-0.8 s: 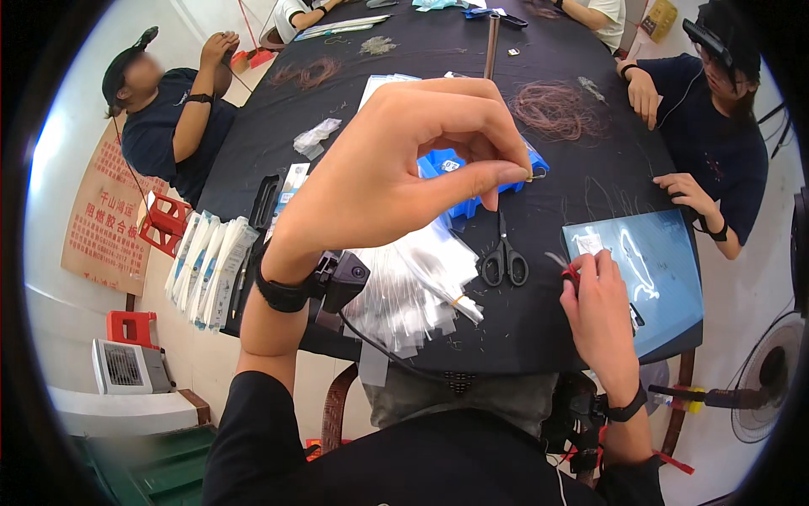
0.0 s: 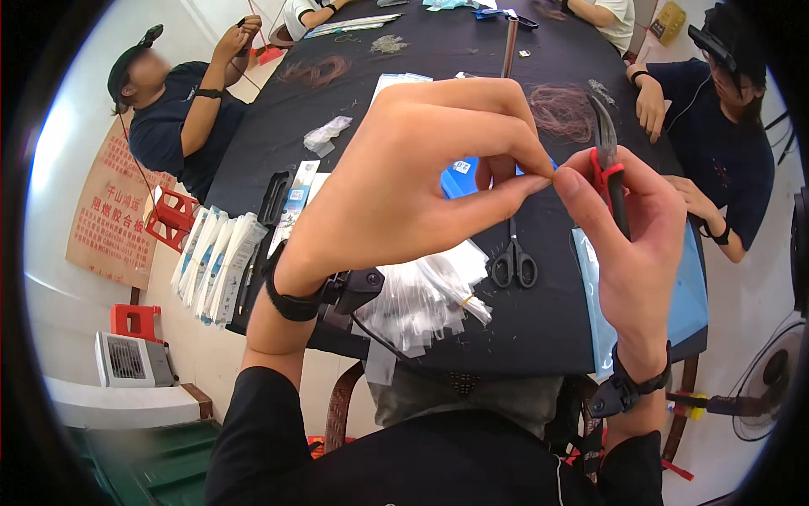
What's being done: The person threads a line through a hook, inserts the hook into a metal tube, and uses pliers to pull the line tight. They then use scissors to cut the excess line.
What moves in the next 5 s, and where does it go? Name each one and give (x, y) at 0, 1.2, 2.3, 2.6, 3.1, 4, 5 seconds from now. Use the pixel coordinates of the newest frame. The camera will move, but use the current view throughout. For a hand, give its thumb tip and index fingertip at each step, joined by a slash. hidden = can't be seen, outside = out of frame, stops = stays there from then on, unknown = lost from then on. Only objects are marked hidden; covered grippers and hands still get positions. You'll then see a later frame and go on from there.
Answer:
red-handled bent-nose pliers: (608, 170) (562, 53) (549, 44) (549, 48) (575, 50) (558, 53) (558, 55)
small fishing hook with line: (554, 177) (510, 82) (502, 72) (505, 69) (496, 53) (499, 40) (494, 32)
left hand: (519, 183)/(539, 172) (473, 105)/(485, 83) (477, 94)/(483, 74) (476, 94)/(486, 71) (470, 75)/(475, 54) (462, 59)/(465, 33) (461, 55)/(466, 33)
right hand: (561, 175)/(563, 177) (519, 96)/(533, 88) (513, 72)/(526, 64) (514, 81)/(521, 63) (533, 77)/(541, 55) (529, 57)/(540, 37) (517, 54)/(528, 33)

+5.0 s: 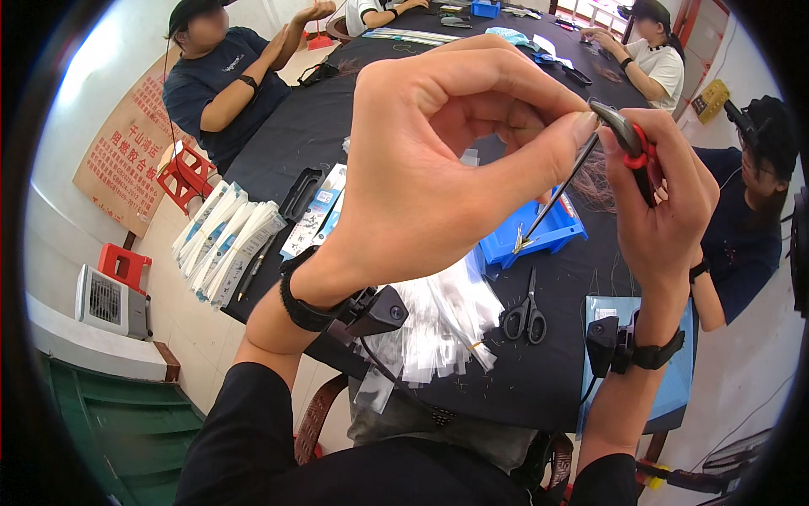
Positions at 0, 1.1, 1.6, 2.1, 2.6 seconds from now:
red-handled bent-nose pliers: (636, 148) (611, 160) (607, 157) (612, 161) (593, 170)
left hand: (567, 133)/(577, 111) (562, 142)/(576, 128) (561, 135)/(575, 130) (553, 67)/(554, 33) (572, 105)/(570, 54)
right hand: (600, 135)/(615, 117) (573, 149)/(598, 133) (571, 146)/(595, 129) (556, 148)/(552, 170) (537, 177)/(532, 195)

